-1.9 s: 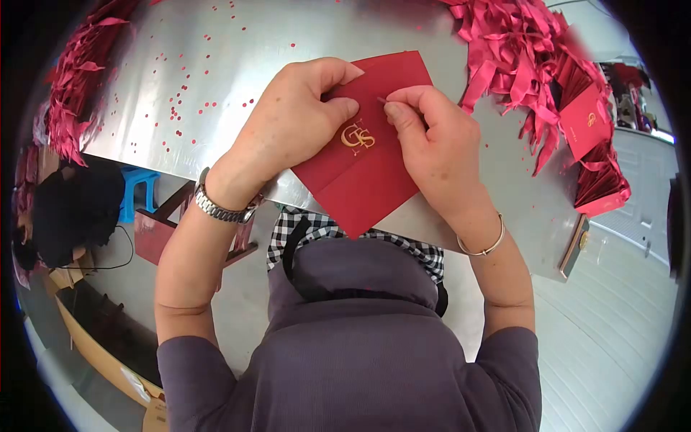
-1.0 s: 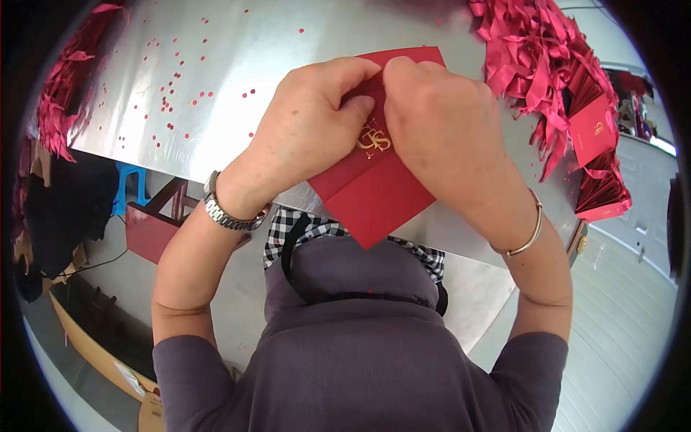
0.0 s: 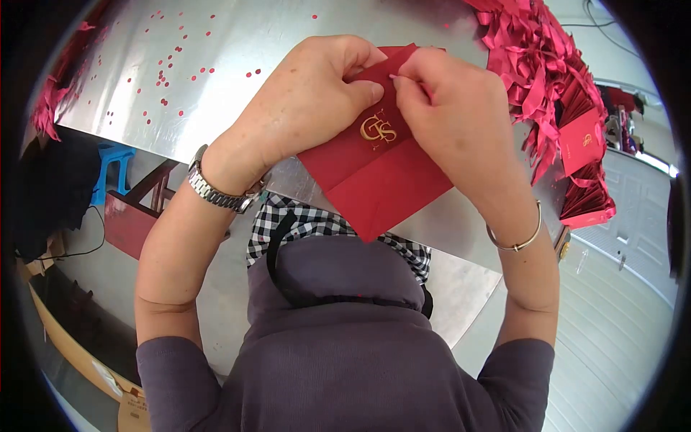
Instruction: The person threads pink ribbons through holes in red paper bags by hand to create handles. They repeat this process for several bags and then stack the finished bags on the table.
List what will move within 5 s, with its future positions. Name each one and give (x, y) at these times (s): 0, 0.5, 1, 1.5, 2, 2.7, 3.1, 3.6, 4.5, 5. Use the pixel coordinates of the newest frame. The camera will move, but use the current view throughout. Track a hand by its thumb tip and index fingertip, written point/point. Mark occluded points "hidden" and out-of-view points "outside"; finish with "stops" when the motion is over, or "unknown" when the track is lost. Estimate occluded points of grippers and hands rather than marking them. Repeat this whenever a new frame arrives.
red paper bag with gold logo: (380, 149) (384, 143) (379, 147) (381, 146) (386, 144) (379, 157) (386, 166) (401, 161) (395, 143) (377, 169)
pink satin ribbon: (425, 93) (448, 90) (441, 93) hidden hidden (402, 97) (387, 101) (398, 96) (427, 101) (407, 96)
left hand: (368, 88)/(377, 75) (373, 82)/(376, 65) (366, 87)/(382, 79) (366, 82)/(373, 71) (375, 83)/(379, 72) (380, 78)/(383, 81) (265, 25)/(270, 26) (331, 159)/(322, 135) (325, 106)/(320, 85) (329, 128)/(331, 103)
right hand: (407, 80)/(419, 81) (417, 82)/(425, 81) (410, 82)/(416, 82) (384, 94)/(399, 89) (397, 76)/(403, 66) (384, 99)/(406, 66) (396, 132)/(424, 94) (420, 127)/(435, 82) (531, 221)/(527, 205) (370, 151)/(371, 146)

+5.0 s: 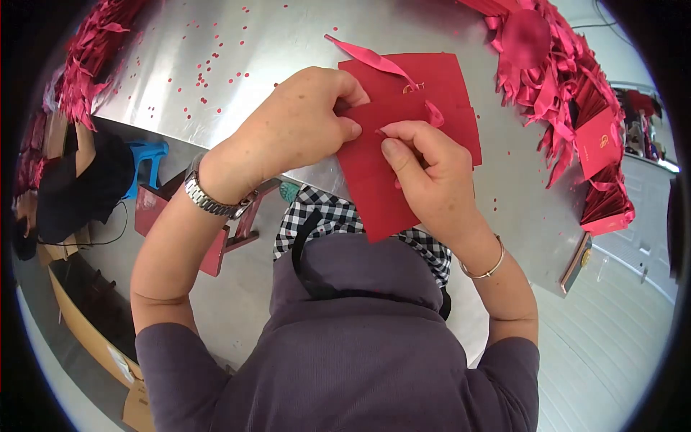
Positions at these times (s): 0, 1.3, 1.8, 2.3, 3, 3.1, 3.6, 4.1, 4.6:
red paper bag with gold logo: (394, 164) (385, 162) (391, 161) (404, 153) (403, 150) (407, 154) (410, 150) (503, 154) (394, 162)
pink satin ribbon: (423, 99) (430, 93) (421, 99) (427, 121) (371, 105) (373, 106) (357, 123) outside (356, 47)
pink satin ribbon: hidden hidden hidden hidden hidden hidden hidden (568, 128) (509, 103)
left hand: (350, 126)/(352, 105) (350, 99)/(362, 100) (339, 129)/(348, 127) (332, 120)/(339, 111) (239, 59)/(241, 47) (255, 60)/(266, 32) (386, 83)/(422, 67) (382, 90)/(434, 87) (380, 118)/(375, 85)
right hand: (386, 146)/(387, 142) (360, 134)/(376, 136) (357, 142)/(382, 148) (419, 197)/(463, 148) (406, 203)/(434, 143) (408, 203)/(435, 143) (525, 96)/(513, 79) (615, 146)/(615, 133) (427, 121)/(429, 114)

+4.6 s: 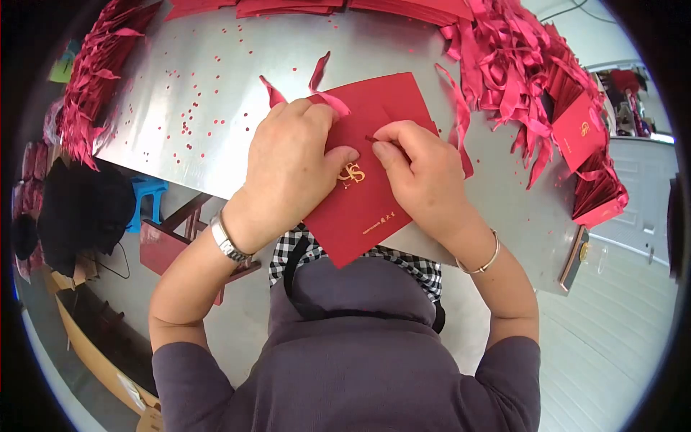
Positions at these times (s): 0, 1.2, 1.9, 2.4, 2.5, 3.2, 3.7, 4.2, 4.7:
red paper bag with gold logo: (356, 189) (356, 199) (350, 202) (354, 195) (355, 194) (363, 192) (367, 180) (360, 182) (338, 192)
pink satin ribbon: (459, 113) (428, 79) (442, 106) (403, 155) (383, 153) (378, 147) (419, 153) (362, 148) (357, 128)
left hand: (339, 149)/(330, 120) (338, 144)/(340, 126) (340, 129)/(349, 122) (330, 116)/(333, 113) (299, 100)/(297, 99) (302, 177)/(293, 164) (304, 149)/(298, 138) (297, 147)/(298, 136) (289, 154)/(290, 147)
right hand: (380, 146)/(382, 140) (371, 131)/(376, 126) (357, 153)/(369, 130) (369, 170)/(388, 128) (369, 170)/(390, 133) (438, 196)/(432, 154) (501, 307)/(509, 208) (424, 217)/(402, 194) (315, 170)/(327, 179)

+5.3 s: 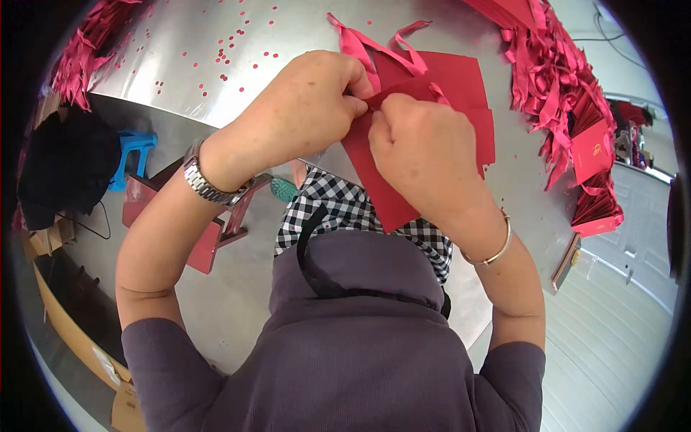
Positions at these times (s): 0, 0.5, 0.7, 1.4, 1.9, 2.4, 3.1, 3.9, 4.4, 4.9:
red paper bag with gold logo: (402, 153) (413, 140) (411, 138) (427, 111) (416, 107) (416, 105) (424, 121) (617, 173) (590, 183) (582, 178)
pink satin ribbon: (378, 60) (378, 60) (378, 60) (378, 60) (378, 60) (378, 60) (369, 47) hidden hidden hidden
pink satin ribbon: (435, 91) (438, 85) (446, 89) (471, 87) (431, 107) (405, 68) (445, 102) (655, 214) (619, 189) (601, 166)
left hand: (350, 109)/(349, 101) (356, 103)/(362, 96) (357, 100)/(361, 90) (364, 98)/(366, 95) (339, 80)/(345, 79) (344, 40)/(351, 21) (296, 77)/(281, 74) unknown
right hand: (390, 126)/(396, 133) (377, 123)/(390, 128) (379, 121)/(389, 127) (395, 128)/(406, 134) (418, 183)/(449, 127) (417, 184)/(447, 130) (419, 196)/(448, 141) (626, 204)/(631, 199) (586, 160)/(594, 149) (564, 130)/(572, 117)

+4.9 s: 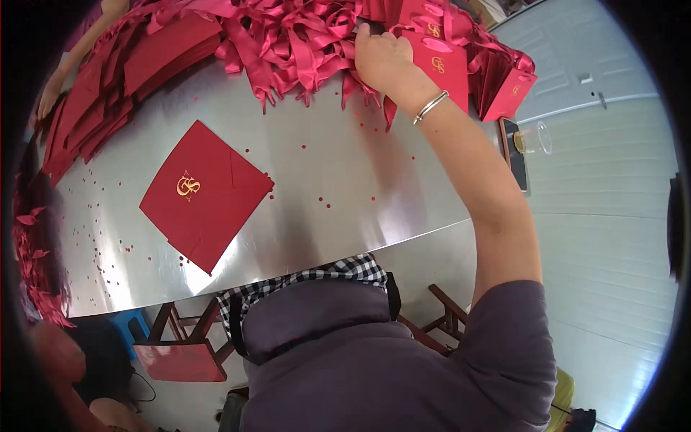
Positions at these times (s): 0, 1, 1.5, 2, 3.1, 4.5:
red paper bag with gold logo: (205, 194) (208, 200) (209, 237) (206, 242) (208, 241) (210, 248)
pink satin ribbon: hidden (330, 99) (203, 196) (197, 162) (211, 149) (203, 198)
right hand: (366, 49)/(367, 28) (336, 123)/(333, 101) (242, 230)/(199, 221) (226, 177)/(201, 162) (191, 190)/(203, 185) (195, 219)/(184, 176)

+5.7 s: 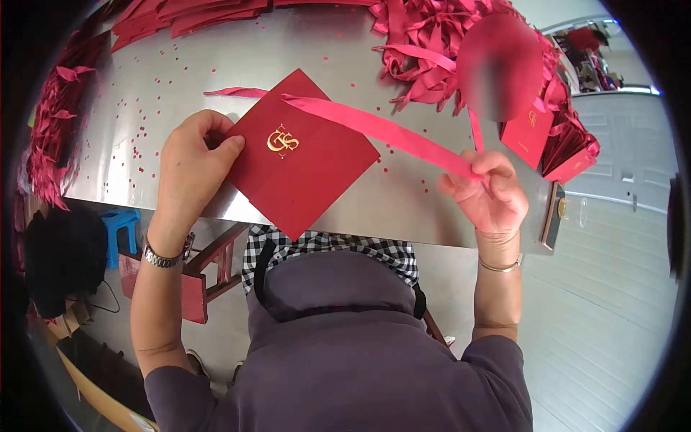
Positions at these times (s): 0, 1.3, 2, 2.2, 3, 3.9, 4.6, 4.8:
red paper bag with gold logo: (299, 151) (276, 167) (280, 155) (282, 154) (289, 136) (293, 141) (286, 144) (289, 181)
pink satin ribbon: (373, 125) (291, 107) (278, 100) (279, 100) (293, 139) (250, 128) (247, 133) (236, 171)
left hand: (234, 139)/(227, 136) (229, 166)/(230, 156) (228, 164)/(227, 158) (221, 158)/(223, 151) (223, 137)/(226, 134) (187, 90)/(193, 72) (152, 134)/(148, 109) (167, 222)/(157, 198)
right hand: (486, 190)/(468, 151) (252, 161)/(264, 162) (245, 156)/(257, 157) (240, 157)/(256, 156) (298, 192)/(280, 173) (322, 203)/(326, 140) (313, 241)/(300, 164) (330, 238)/(313, 208)

